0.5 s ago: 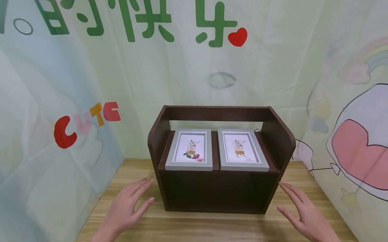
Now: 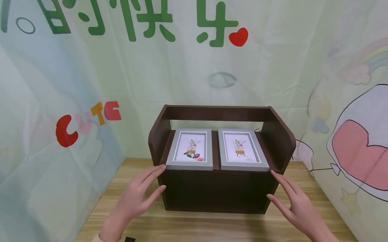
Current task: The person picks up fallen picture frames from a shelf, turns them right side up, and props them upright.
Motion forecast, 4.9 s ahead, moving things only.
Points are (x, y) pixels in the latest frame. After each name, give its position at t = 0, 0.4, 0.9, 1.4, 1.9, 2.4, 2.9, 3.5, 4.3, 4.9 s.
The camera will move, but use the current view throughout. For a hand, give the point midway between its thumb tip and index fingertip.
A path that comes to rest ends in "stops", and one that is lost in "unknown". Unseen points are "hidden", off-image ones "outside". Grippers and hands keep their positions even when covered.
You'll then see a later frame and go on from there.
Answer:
gray picture frame with vase and purple flowers print: (191, 148) (191, 148) (191, 148) (191, 148) (191, 148) (192, 148) (192, 148) (192, 146) (193, 140) (194, 135)
left hand: (159, 176) (165, 166) (169, 156) (175, 147) (176, 142) (173, 144) (170, 144) (169, 141) (167, 137) (167, 134)
right hand: (261, 183) (250, 170) (231, 157) (213, 148) (203, 143) (198, 150) (198, 147) (201, 143) (205, 139) (206, 136)

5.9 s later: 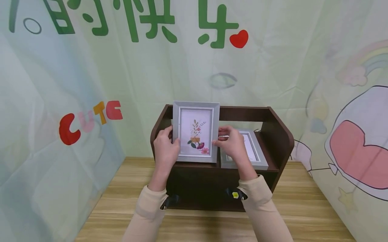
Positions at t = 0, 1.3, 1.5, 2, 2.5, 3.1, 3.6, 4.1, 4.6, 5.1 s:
left hand: (170, 132) (171, 133) (171, 135) (173, 140) (174, 144) (176, 146) (180, 147) (183, 149) (186, 150) (187, 150)
right hand: (208, 135) (209, 133) (209, 132) (209, 131) (209, 130) (209, 124) (209, 121) (206, 117) (203, 113) (197, 109)

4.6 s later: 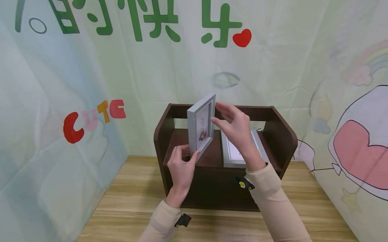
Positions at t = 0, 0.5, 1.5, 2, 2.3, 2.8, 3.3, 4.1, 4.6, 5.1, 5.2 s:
left hand: (188, 148) (190, 149) (194, 151) (196, 152) (198, 153) (201, 154) (195, 152) (196, 151) (190, 150) (181, 147) (180, 147)
right hand: (206, 112) (200, 108) (193, 113) (193, 114) (195, 115) (197, 114) (197, 114) (197, 114) (197, 114) (191, 114) (191, 114)

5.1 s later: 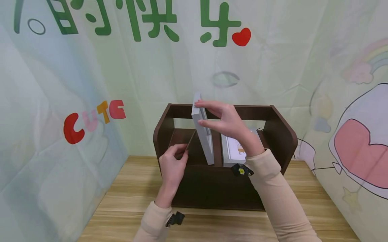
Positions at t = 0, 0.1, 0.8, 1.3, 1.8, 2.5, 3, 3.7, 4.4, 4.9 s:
gray picture frame with vase and purple flowers print: (203, 129) (202, 129) (200, 130) (199, 130) (198, 130) (198, 129) (198, 129) (198, 129) (194, 129) (193, 128)
left hand: (181, 148) (179, 147) (173, 146) (173, 148) (172, 149) (179, 142) (189, 143) (194, 143) (181, 141) (173, 137)
right hand: (190, 115) (190, 114) (184, 116) (182, 116) (180, 117) (190, 111) (196, 115) (195, 120) (199, 121) (204, 123)

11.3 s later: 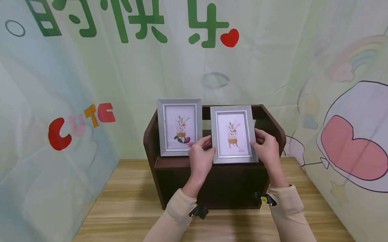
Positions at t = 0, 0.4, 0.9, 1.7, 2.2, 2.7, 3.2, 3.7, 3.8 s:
left hand: (206, 140) (206, 137) (207, 135) (208, 134) (208, 135) (210, 136) (211, 139) (215, 142) (216, 142)
right hand: (244, 134) (245, 132) (247, 132) (247, 132) (248, 133) (247, 132) (246, 129) (247, 126) (247, 125)

